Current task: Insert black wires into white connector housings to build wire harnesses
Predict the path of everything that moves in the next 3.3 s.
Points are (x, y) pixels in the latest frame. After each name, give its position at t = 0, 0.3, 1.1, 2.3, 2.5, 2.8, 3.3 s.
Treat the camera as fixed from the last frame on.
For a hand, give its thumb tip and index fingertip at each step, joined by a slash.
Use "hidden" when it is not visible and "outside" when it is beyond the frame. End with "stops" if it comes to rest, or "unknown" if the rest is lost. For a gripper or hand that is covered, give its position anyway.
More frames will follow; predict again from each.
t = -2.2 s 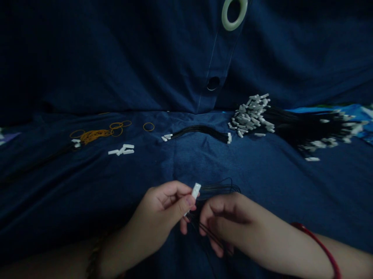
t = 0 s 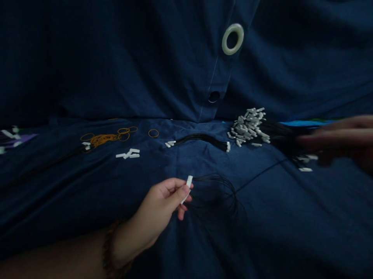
black wire harness with two white connectors: (213, 194) (210, 197) (203, 201) (211, 197) (211, 198) (211, 200) (211, 201)
left hand: (192, 185)/(193, 191) (196, 192)/(198, 200) (195, 192)/(201, 198) (194, 189)/(196, 197) (193, 187)/(195, 194) (195, 189)/(196, 197) (195, 192)/(197, 201)

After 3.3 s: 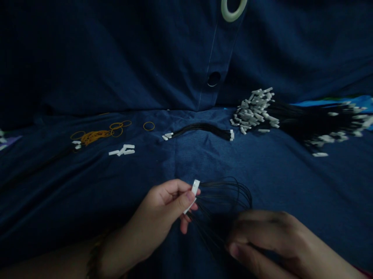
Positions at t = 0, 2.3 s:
black wire harness with two white connectors: (214, 200) (222, 225)
left hand: (196, 190)/(199, 199) (213, 221)/(210, 232)

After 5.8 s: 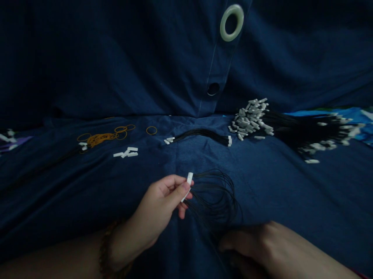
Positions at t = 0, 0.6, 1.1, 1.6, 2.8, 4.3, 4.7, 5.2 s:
black wire harness with two white connectors: (212, 195) (211, 195) (213, 197) (217, 201) (215, 212) (219, 208) (215, 216) (215, 219)
left hand: (191, 182)/(193, 189) (192, 182)/(193, 189) (194, 185)/(195, 194) (200, 191)/(201, 200) (207, 203)/(207, 214) (201, 194)/(203, 203) (207, 206)/(208, 215) (210, 210)/(210, 220)
right hand: (245, 259)/(224, 263) (207, 248)/(197, 245) (276, 183)/(267, 211) unknown

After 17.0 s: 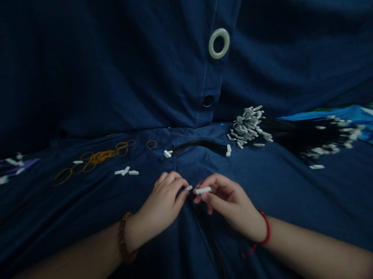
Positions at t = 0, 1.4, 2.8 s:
black wires with one white connector: (206, 229) (205, 237) (208, 239)
left hand: (189, 191)/(192, 189) (198, 195)/(198, 199) (197, 197)/(199, 194)
right hand: (201, 195)/(200, 192) (205, 200)/(200, 198) (205, 195)/(205, 204)

